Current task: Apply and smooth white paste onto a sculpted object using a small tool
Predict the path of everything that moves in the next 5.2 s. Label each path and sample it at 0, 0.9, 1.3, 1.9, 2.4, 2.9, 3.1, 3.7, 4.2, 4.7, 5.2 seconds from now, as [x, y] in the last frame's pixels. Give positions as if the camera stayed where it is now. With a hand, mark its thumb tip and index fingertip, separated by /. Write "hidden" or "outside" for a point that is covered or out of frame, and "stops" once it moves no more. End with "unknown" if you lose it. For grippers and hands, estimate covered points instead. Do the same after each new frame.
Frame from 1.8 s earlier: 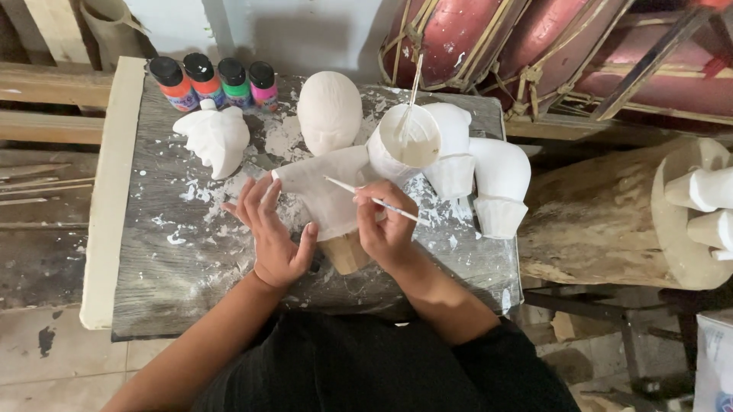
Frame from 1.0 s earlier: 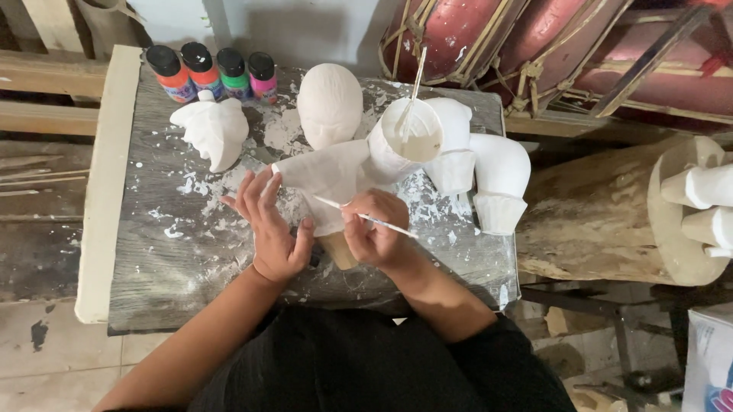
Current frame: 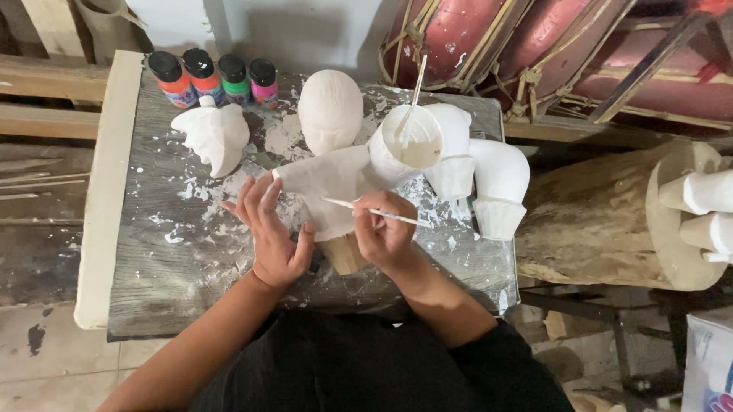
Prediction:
thin white paintbrush: [377, 212] [481, 145] [418, 133] [417, 132] [405, 137] [415, 130] [418, 126] [433, 115] [413, 136] [493, 94] [389, 182]
right hand: [360, 207]/[355, 213] [491, 139]/[475, 138] [407, 141]/[405, 139] [410, 136]/[407, 125] [395, 148]/[400, 148] [407, 142]/[412, 138] [411, 137]/[413, 135] [436, 109]/[444, 100] [402, 148]/[401, 139] [527, 92]/[525, 97] [409, 180]/[422, 171]

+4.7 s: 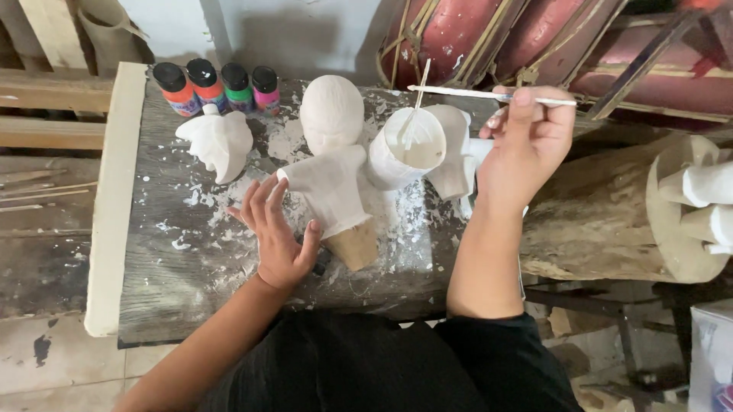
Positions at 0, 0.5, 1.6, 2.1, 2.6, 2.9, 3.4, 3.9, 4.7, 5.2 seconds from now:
thin white paintbrush: [491, 95] [392, 183] [375, 196] [383, 193] [389, 192] [373, 201] [383, 198] [391, 196] stops
right hand: [524, 92]/[523, 97] [411, 181]/[424, 172] [384, 194]/[392, 193] [392, 190]/[401, 187] [397, 190]/[407, 189] [378, 199]/[388, 200] [387, 195]/[396, 197] [393, 194]/[402, 193] [396, 194]/[403, 192] [399, 196]/[408, 194]

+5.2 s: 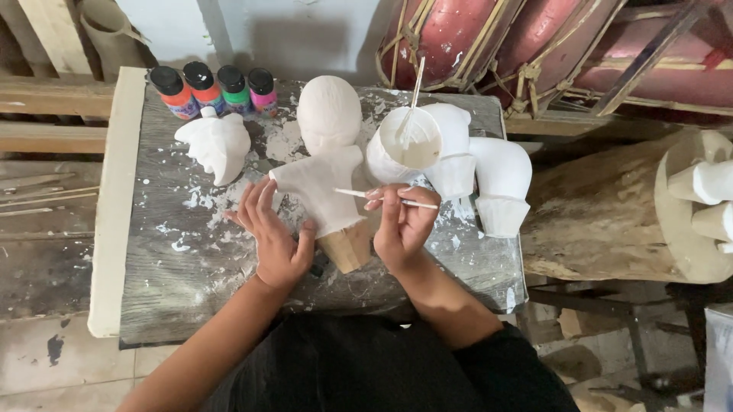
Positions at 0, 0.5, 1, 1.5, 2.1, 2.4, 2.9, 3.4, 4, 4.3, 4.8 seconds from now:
thin white paintbrush: [386, 198] [375, 203] [366, 214] [372, 206] [374, 195] [367, 197] [367, 201] [372, 202] [408, 195] [381, 184] [366, 210]
left hand: [311, 222]/[276, 183] [308, 223]/[276, 183] [309, 222]/[276, 184] [310, 221]/[276, 182] [311, 221]/[277, 183] [310, 221]/[278, 182] [310, 221]/[275, 182] [310, 221]/[278, 184] [354, 240]/[270, 179] stops
right hand: [390, 197]/[399, 195] [379, 200]/[390, 196] [364, 207]/[380, 205] [371, 201]/[385, 198] [380, 191]/[397, 183] [380, 191]/[392, 190] [377, 191]/[392, 198] [384, 185]/[397, 197] [423, 190]/[427, 192] [384, 184]/[397, 180] [356, 207]/[363, 211]

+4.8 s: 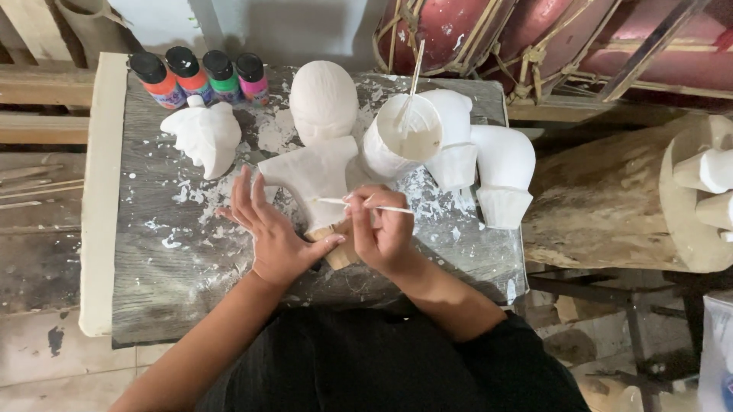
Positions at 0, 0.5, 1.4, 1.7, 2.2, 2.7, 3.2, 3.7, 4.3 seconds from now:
thin white paintbrush: [364, 205] [375, 197] [378, 200] [358, 214] [364, 216] [374, 210] [383, 206] [375, 213] [349, 225]
right hand: [354, 202]/[361, 206] [367, 193]/[375, 200] [369, 194]/[373, 205] [344, 210]/[356, 219] [351, 210]/[359, 219] [367, 204]/[370, 213] [373, 200]/[380, 210] [364, 206]/[370, 216] [335, 222]/[343, 228]

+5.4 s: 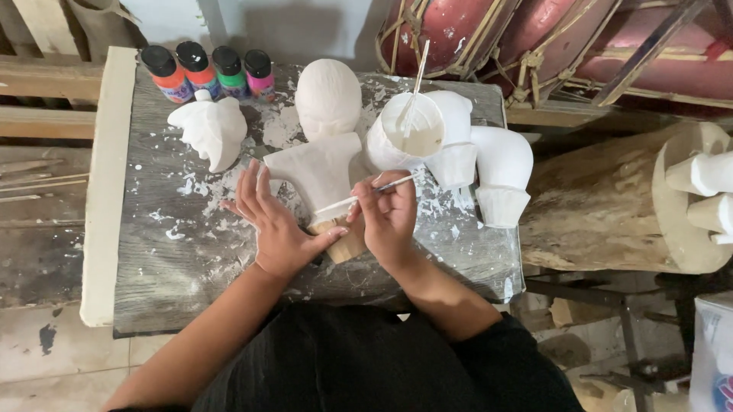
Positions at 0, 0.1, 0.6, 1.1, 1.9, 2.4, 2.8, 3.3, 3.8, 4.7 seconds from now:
thin white paintbrush: [364, 195] [367, 196] [370, 202] [387, 193] [385, 189] [373, 201] [383, 198] [364, 206] [365, 203] [392, 188]
right hand: [362, 187]/[376, 188] [362, 191]/[375, 193] [360, 194]/[370, 199] [381, 184]/[390, 189] [379, 181]/[388, 185] [365, 196]/[377, 198] [375, 192]/[384, 194] [350, 201]/[361, 201] [357, 195]/[366, 196] [386, 180]/[393, 180]

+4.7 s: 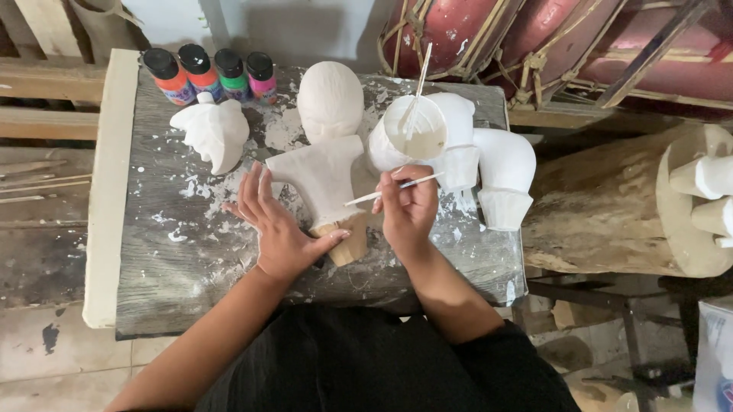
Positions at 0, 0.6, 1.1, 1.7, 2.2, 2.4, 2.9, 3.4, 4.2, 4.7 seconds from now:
thin white paintbrush: [394, 189] [382, 195] [395, 184] [402, 191] [445, 104] [422, 107] [417, 115] [417, 126] [417, 143] [416, 144]
left hand: [356, 231]/[268, 168] [356, 231]/[269, 167] [356, 231]/[269, 166] [357, 229]/[270, 166] [355, 231]/[266, 167] [353, 234]/[267, 168] [349, 231]/[263, 160] [337, 228]/[260, 164] [316, 230]/[263, 175] [318, 229]/[263, 174]
right hand: [387, 181]/[395, 181] [374, 186]/[382, 188] [388, 175]/[397, 174] [399, 181]/[424, 171] [457, 90]/[447, 93] [421, 102]/[432, 90] [416, 113]/[406, 112] [418, 126]/[408, 122] [428, 138]/[408, 140] [432, 136]/[414, 137]

